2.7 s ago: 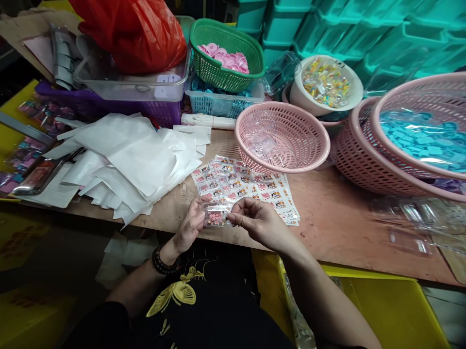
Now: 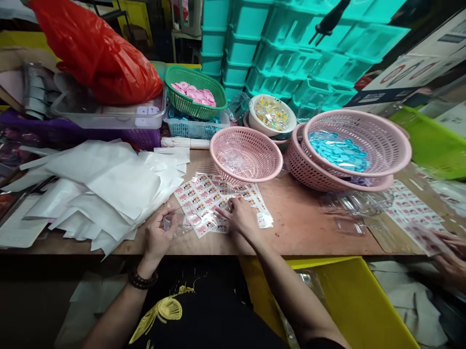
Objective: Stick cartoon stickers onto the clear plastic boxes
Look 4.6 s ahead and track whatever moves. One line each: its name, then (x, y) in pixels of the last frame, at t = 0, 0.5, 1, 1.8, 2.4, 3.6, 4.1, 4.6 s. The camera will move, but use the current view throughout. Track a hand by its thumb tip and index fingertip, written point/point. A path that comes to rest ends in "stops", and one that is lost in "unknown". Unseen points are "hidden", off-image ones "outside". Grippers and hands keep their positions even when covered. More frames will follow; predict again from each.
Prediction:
cartoon sticker sheet: (204, 206) (242, 223) (227, 244) (227, 247) (221, 252) (220, 239) (216, 237) (214, 240)
clear plastic box: (178, 223) (190, 200) (192, 192) (192, 192) (192, 192) (192, 192) (194, 190) (208, 190)
left hand: (175, 215)/(174, 209) (195, 201)/(191, 191) (218, 221)/(209, 196) (225, 234)/(229, 237) (224, 230)/(224, 232) (212, 219)/(209, 213) (202, 210)/(204, 205) (190, 191)/(201, 189)
right hand: (223, 206)/(230, 207) (260, 225)/(260, 227) (244, 260)/(238, 245) (241, 237)/(241, 241) (235, 236)/(231, 234) (230, 218)/(228, 218) (201, 180)/(189, 164) (213, 210)/(201, 207)

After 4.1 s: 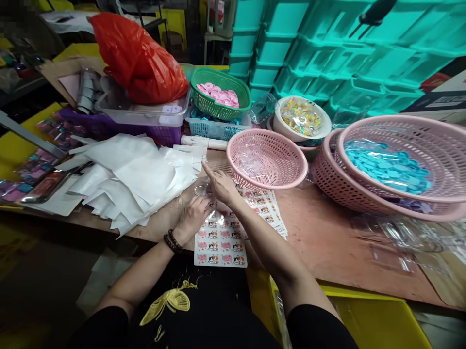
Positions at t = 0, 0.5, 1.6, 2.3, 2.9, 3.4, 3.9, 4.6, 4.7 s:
cartoon sticker sheet: (221, 238) (217, 240) (217, 240) (217, 240) (219, 236) (222, 240) (217, 241) (211, 244) (207, 241)
clear plastic box: (205, 189) (217, 191) (212, 200) (214, 198) hidden hidden hidden hidden hidden
clear plastic box: hidden hidden hidden hidden hidden hidden (270, 170) (219, 183) (216, 185)
left hand: (211, 210)/(213, 205) (200, 189)/(212, 189) (195, 188)/(207, 188) (207, 197)/(207, 188) (222, 238)/(217, 199) (236, 215)/(240, 199) (208, 215)/(213, 206) (204, 214)/(197, 210) (203, 212)/(198, 211)
right hand: (213, 180)/(203, 163) (220, 211)/(208, 205) (217, 196)/(224, 200) (218, 196)/(223, 201) unknown

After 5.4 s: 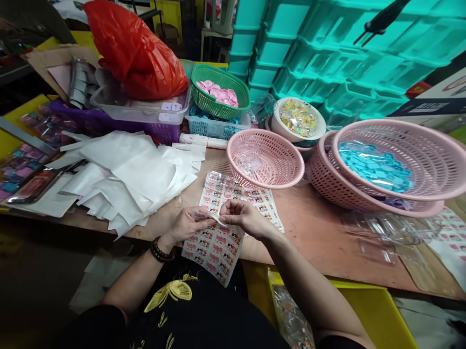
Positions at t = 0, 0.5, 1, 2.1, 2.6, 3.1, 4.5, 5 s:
cartoon sticker sheet: (213, 246) (219, 243) (217, 242) (211, 233) (211, 233) (211, 233) (211, 233) (212, 228)
clear plastic box: (229, 184) (229, 184) (229, 184) (210, 184) (222, 198) (220, 200) (218, 199) hidden
left hand: (217, 223)/(215, 219) (221, 223)/(219, 221) (223, 217)/(220, 217) (209, 207)/(199, 174) (211, 187)/(216, 187) unknown
right hand: (217, 223)/(222, 216) (221, 225)/(228, 216) (226, 217)/(223, 219) (213, 203)/(215, 164) (240, 206)/(243, 210) (227, 199)/(234, 205) (225, 199)/(232, 205) unknown

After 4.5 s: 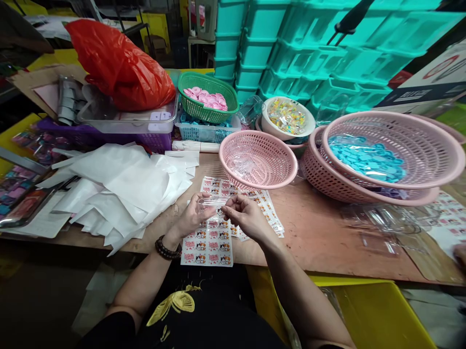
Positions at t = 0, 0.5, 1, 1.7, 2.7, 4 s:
cartoon sticker sheet: (208, 240) (209, 235) (210, 233) (211, 232) (224, 245) (209, 230)
left hand: (213, 205)/(210, 197) (211, 229)/(199, 200) (206, 221)/(195, 197) (216, 225)/(210, 200) (222, 229)/(215, 225) (205, 170)/(228, 180)

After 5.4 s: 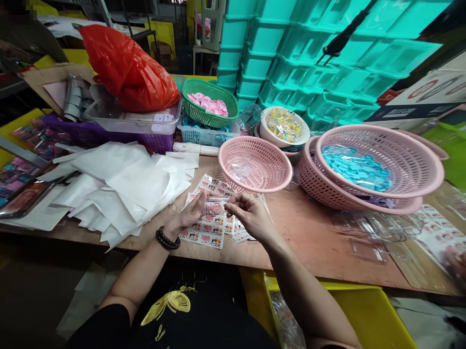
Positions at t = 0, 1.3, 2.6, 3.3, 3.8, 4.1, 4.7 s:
cartoon sticker sheet: (203, 224) (206, 222) (218, 240) (218, 228) (208, 220) (203, 216) (203, 219)
clear plastic box: hidden hidden hidden hidden (247, 170) (248, 169) (222, 178)
left hand: (207, 190)/(221, 194) (198, 208)/(196, 194) (221, 212)/(221, 212) (219, 207)/(215, 211) unknown

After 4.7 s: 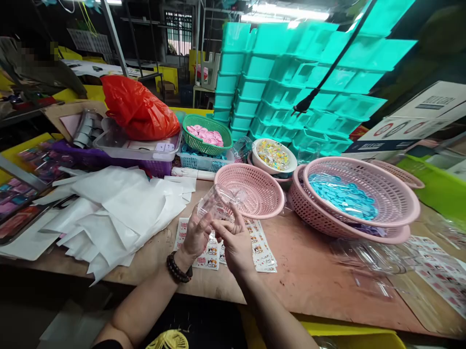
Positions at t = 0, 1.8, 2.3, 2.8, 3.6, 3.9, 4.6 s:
cartoon sticker sheet: (198, 246) (198, 246) (196, 241) (198, 235) (209, 238) (207, 241) (208, 249)
clear plastic box: (217, 205) (209, 219) hidden hidden hidden hidden hidden
left hand: (210, 209)/(212, 195) (204, 222)/(203, 215) (196, 233)/(189, 208) (194, 227)/(190, 225) (199, 237)/(196, 237) (198, 239)/(192, 240) (198, 247)/(196, 222)
right hand: (217, 220)/(233, 199) (215, 223)/(219, 218) unknown

